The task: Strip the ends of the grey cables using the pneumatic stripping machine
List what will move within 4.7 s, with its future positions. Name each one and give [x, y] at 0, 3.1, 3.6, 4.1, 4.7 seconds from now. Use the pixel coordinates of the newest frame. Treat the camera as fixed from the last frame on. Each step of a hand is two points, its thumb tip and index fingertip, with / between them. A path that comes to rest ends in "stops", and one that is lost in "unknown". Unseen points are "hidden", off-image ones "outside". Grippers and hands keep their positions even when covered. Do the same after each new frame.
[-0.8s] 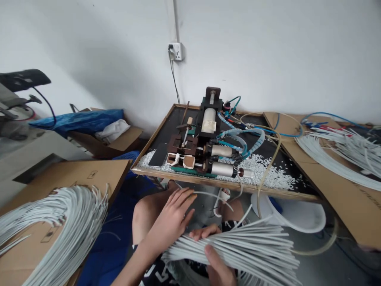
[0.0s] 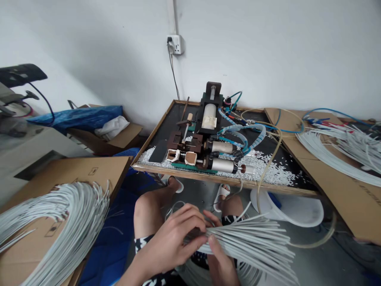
bundle of grey cables: [238, 242] hidden [219, 235] [221, 237] [224, 239]
left hand: [206, 235]/[208, 236] [178, 180]/[178, 184] [177, 180]/[177, 184] [170, 191]/[175, 188] [198, 213]/[204, 208]

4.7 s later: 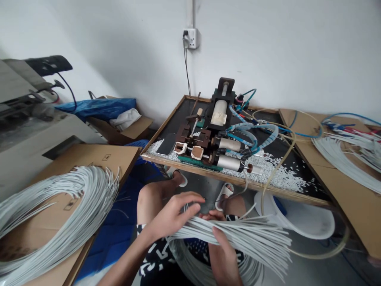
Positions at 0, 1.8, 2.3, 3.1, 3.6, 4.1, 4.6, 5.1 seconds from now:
single grey cable: hidden [179, 163] [180, 163] [192, 179] hidden hidden hidden hidden
single grey cable: hidden hidden hidden hidden hidden hidden [196, 180] [178, 162]
left hand: [200, 205]/[206, 202] [180, 166]/[181, 173] [182, 166]/[182, 173] [189, 181]/[193, 181] [206, 201]/[212, 194] [218, 223]/[221, 224] [192, 177]/[197, 180] [178, 165]/[179, 174]

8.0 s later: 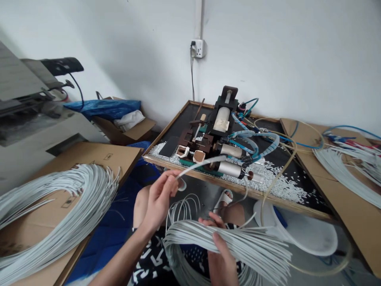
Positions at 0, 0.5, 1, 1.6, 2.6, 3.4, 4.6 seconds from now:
single grey cable: [181, 174] [182, 168] [185, 168] [182, 165] [193, 199] hidden hidden
left hand: [178, 178]/[184, 179] [183, 171]/[184, 181] [186, 170]/[187, 180] [185, 166]/[185, 178] [190, 198]/[194, 192] [207, 225]/[213, 228] [186, 172]/[189, 179]
right hand: [217, 230]/[212, 217] [215, 230]/[212, 218] [215, 226]/[212, 217] [215, 227]/[212, 218] [208, 229]/[205, 220] [212, 224]/[210, 210] [209, 224]/[206, 210]

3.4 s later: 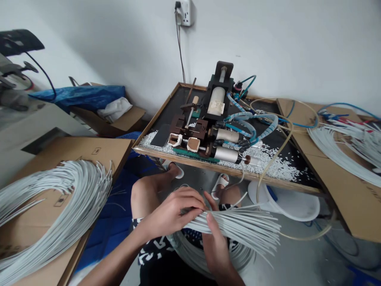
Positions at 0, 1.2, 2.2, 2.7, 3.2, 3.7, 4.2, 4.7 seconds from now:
bundle of grey cables: [223, 224] [217, 218] [213, 223] [214, 223] [216, 225] [224, 223] [216, 223] [215, 222]
single grey cable: hidden [182, 161] [173, 161] [171, 160] [188, 180] hidden hidden hidden
left hand: [204, 213]/[210, 214] [178, 163]/[183, 169] [177, 163]/[179, 170] [173, 165]/[177, 169] [188, 184]/[193, 178] [208, 212]/[214, 215] unknown
right hand: [210, 211]/[207, 197] [206, 211]/[203, 197] [208, 214]/[206, 206] [206, 215]/[205, 206] [208, 214]/[206, 204] [210, 211]/[207, 199] [210, 214]/[206, 203] [210, 213]/[206, 204]

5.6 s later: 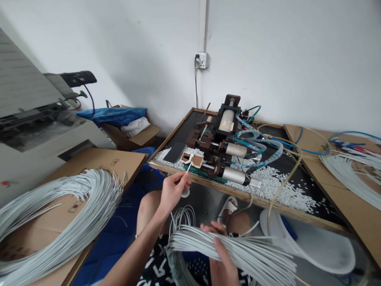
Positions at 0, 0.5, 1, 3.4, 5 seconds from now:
single grey cable: [188, 171] [184, 178] [202, 207] hidden hidden
left hand: [190, 173]/[191, 176] [183, 183]/[185, 182] [197, 206]/[202, 208] [184, 178]/[187, 185] [185, 175]/[186, 184]

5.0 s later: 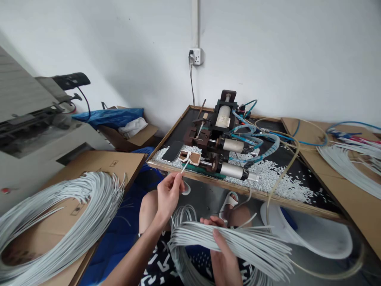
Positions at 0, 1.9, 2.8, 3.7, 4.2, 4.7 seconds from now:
bundle of grey cables: hidden [222, 239] [222, 239] [224, 240] [231, 238] [232, 238]
single grey cable: hidden [183, 170] [185, 171] [198, 194] hidden hidden
left hand: [183, 173]/[184, 182] [182, 172]/[185, 179] [187, 173]/[188, 180] [192, 196]/[197, 193] [213, 223]/[220, 224] [211, 218]/[218, 221]

